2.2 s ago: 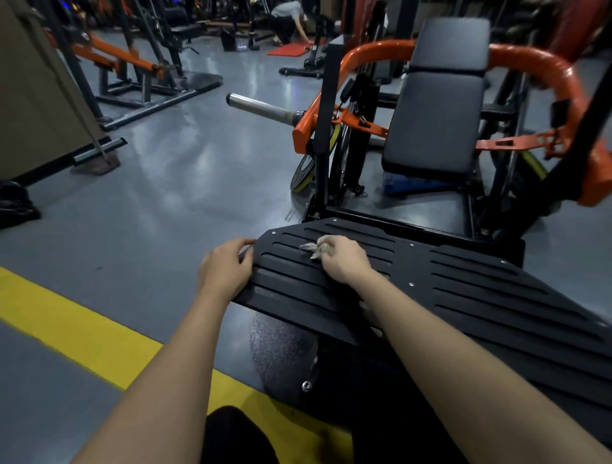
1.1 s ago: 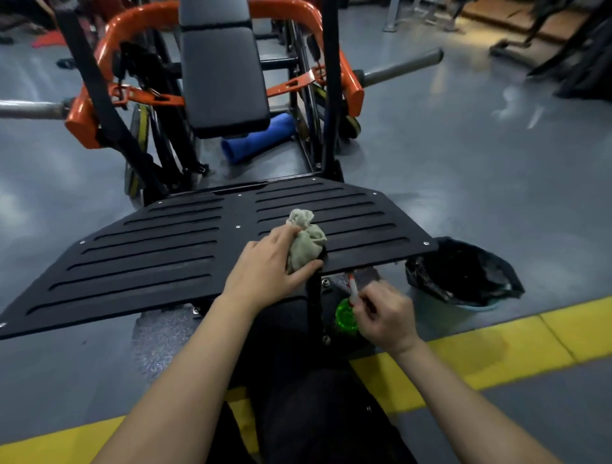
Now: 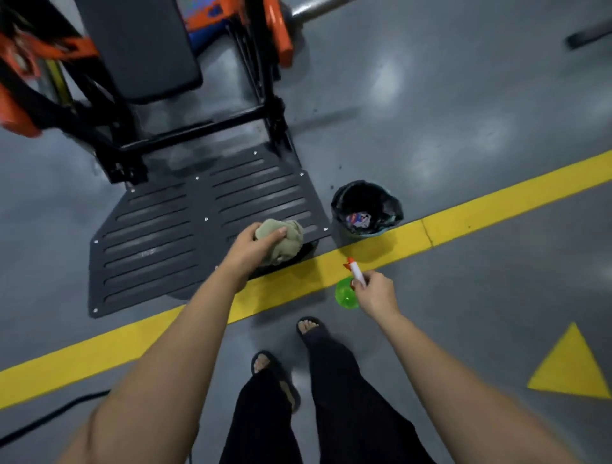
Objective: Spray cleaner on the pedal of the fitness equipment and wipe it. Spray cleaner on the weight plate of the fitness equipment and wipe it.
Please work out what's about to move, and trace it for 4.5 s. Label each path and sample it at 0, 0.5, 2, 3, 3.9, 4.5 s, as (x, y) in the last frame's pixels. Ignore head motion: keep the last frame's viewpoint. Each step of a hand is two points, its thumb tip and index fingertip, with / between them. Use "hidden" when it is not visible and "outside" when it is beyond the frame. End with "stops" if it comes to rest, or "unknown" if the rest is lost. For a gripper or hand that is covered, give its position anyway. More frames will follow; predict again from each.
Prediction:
light green cloth: (281, 240) (557, 28) outside outside outside outside
green spray bottle: (349, 289) outside outside outside outside outside
left hand: (287, 230)/(281, 232) outside/(586, 21) outside outside outside outside
right hand: (358, 281)/(356, 282) outside outside outside outside outside

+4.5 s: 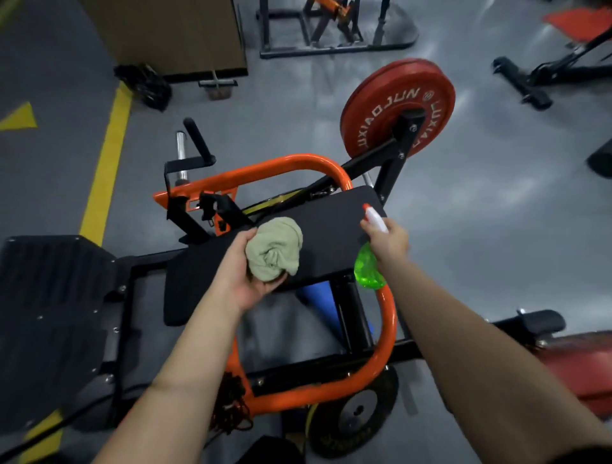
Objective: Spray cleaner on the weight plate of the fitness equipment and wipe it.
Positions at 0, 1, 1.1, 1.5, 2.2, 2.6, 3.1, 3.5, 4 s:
light green cloth: (274, 249) (288, 253) (300, 258) (426, 292) (580, 399) (525, 393) (468, 414) (560, 373) (516, 381)
green spray bottle: (369, 258) (373, 228) stops
left hand: (260, 232)/(280, 233) (278, 237)/(294, 241) (293, 241)/(307, 245) (409, 290)/(423, 277) (569, 387)/(524, 378) (511, 391)/(480, 377) (445, 393)/(440, 383) (512, 409)/(491, 370) (485, 407)/(495, 394)
right hand: (362, 216)/(369, 222) (370, 220)/(387, 203) (380, 227)/(403, 210) (436, 287)/(425, 292) (600, 371)/outside (553, 380)/(556, 359) (479, 402)/(468, 370) outside (539, 418)/(529, 391)

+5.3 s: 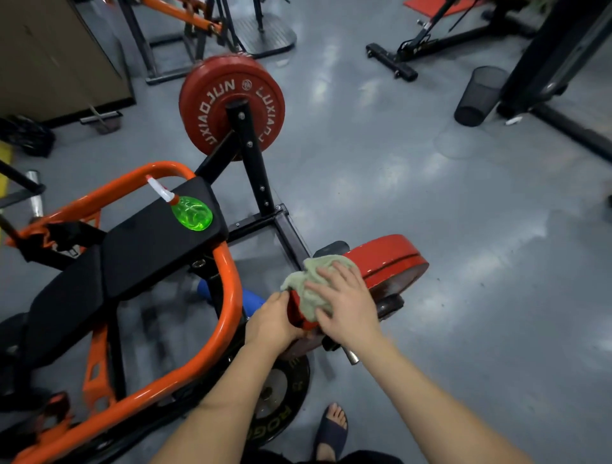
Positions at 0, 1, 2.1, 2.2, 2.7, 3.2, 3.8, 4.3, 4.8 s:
light green cloth: (316, 281) (340, 251) (381, 230) (348, 249) (393, 227) (375, 243) (410, 236) (382, 236) (377, 240)
pair of red weight plates: (366, 279) (366, 279) (366, 279) (366, 279) (366, 279) (366, 279) (366, 279) (366, 279) (336, 296)
left hand: (312, 331)/(292, 295) (315, 336)/(293, 297) (315, 340)/(290, 295) (313, 341)/(290, 297) (319, 335)/(292, 283) (355, 240)/(340, 240) (361, 242)/(350, 252) (364, 241)/(354, 248) (362, 243)/(352, 246)
right hand: (320, 306)/(311, 289) (351, 269)/(345, 248) (376, 246)/(387, 240) (351, 278)/(354, 254) (394, 232)/(399, 227) (374, 261)/(378, 246) (415, 239)/(413, 244) (387, 238)/(384, 233) (379, 243)/(382, 246)

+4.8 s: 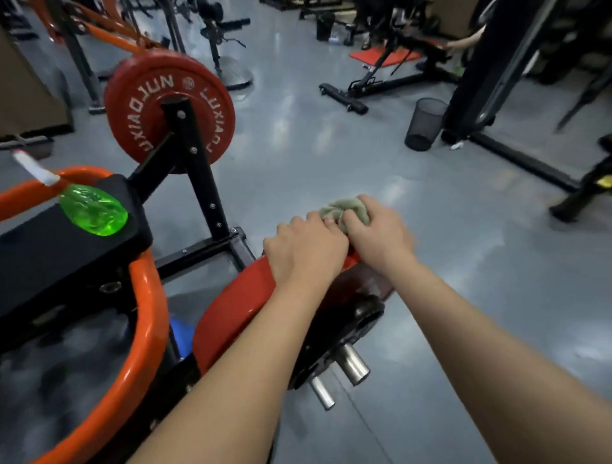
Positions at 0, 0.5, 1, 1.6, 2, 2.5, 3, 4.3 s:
light green cloth: (345, 211) (345, 209) (348, 214) (375, 216) (361, 207) (321, 222) (341, 215) (349, 214)
pair of red weight plates: (296, 301) (312, 285) (305, 295) (305, 283) (306, 279) (288, 298) (307, 290) (306, 287)
left hand: (324, 217)/(312, 228) (329, 213)/(312, 233) (332, 214)/(313, 248) (328, 215)/(308, 238) (307, 228)/(289, 254) (259, 265)/(253, 285) (296, 229)/(286, 227) (289, 228)/(271, 250)
right hand: (347, 214)/(352, 222) (349, 207)/(349, 213) (354, 213)/(353, 220) (381, 207)/(368, 217) (367, 203)/(363, 215) (325, 217)/(328, 220) (353, 213)/(347, 225) (357, 211)/(351, 212)

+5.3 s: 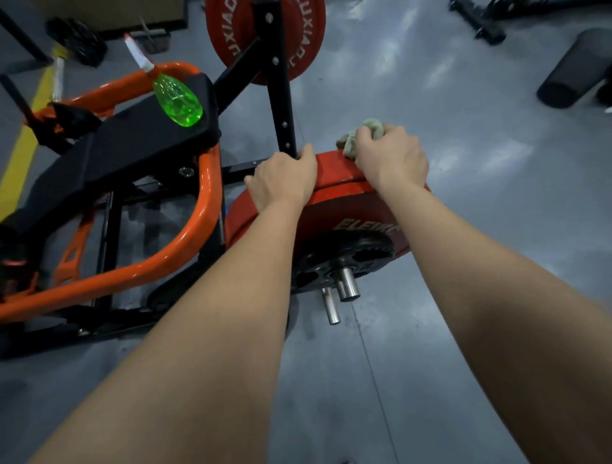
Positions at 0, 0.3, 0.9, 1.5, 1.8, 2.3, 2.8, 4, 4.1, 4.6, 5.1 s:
light green cloth: (360, 137) (361, 137) (380, 143) (376, 141) (423, 175) (367, 146) (365, 136) (383, 153) (377, 150) (301, 159) (380, 155)
pair of red weight plates: (330, 212) (327, 214) (330, 212) (333, 213) (337, 207) (333, 210) (328, 211) (316, 204) (311, 204) (297, 211) (300, 203)
left hand: (303, 144)/(293, 172) (301, 146)/(294, 173) (301, 145)/(296, 174) (296, 143)/(296, 175) (299, 145)/(297, 177) (300, 144)/(297, 181) (301, 141)/(295, 175) (295, 148)/(289, 185) (285, 147)/(283, 188) (232, 194)/(240, 222) (257, 164)/(265, 171)
right hand: (369, 127)/(371, 145) (370, 129)/(370, 146) (390, 143)/(388, 154) (383, 142)/(386, 155) (426, 160)/(419, 180) (372, 148)/(379, 160) (363, 133)/(373, 151) (388, 140)/(389, 161) (380, 141)/(384, 157) (296, 171)/(322, 156) (379, 154)/(378, 171)

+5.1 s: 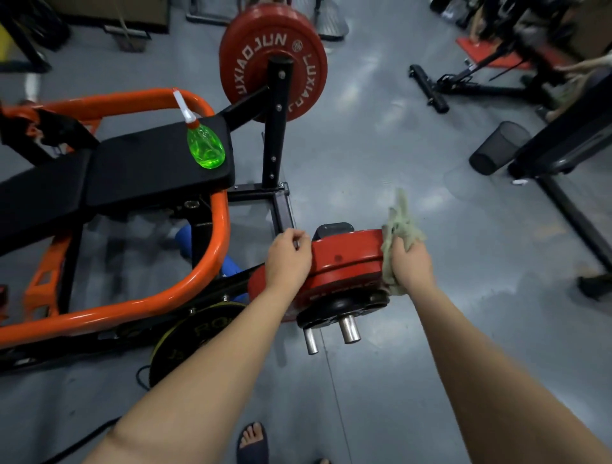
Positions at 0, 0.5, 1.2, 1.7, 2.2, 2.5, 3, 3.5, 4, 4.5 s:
light green cloth: (399, 239) (350, 256) (378, 255) (373, 251) (357, 250) (337, 255) (405, 251) (398, 252) (390, 235) (395, 232)
pair of red weight plates: (335, 268) (341, 282) (341, 278) (344, 273) (351, 276) (365, 272) (351, 269) (349, 271) (377, 276) (362, 271)
left hand: (304, 234)/(307, 238) (303, 246)/(305, 243) (326, 304)/(302, 254) (313, 298)/(301, 269) (312, 295)/(299, 268) (313, 290)/(302, 268) (320, 294)/(298, 265) (328, 294)/(291, 244) (364, 217)/(323, 225) (381, 213)/(356, 232)
right hand: (400, 240)/(394, 249) (358, 258)/(358, 239) (384, 262)/(392, 249) (383, 247)/(386, 240) (378, 254)/(374, 231) (356, 283)/(350, 263) (404, 261)/(404, 245) (415, 258)/(412, 243) (401, 243)/(386, 222) (408, 225)/(400, 233)

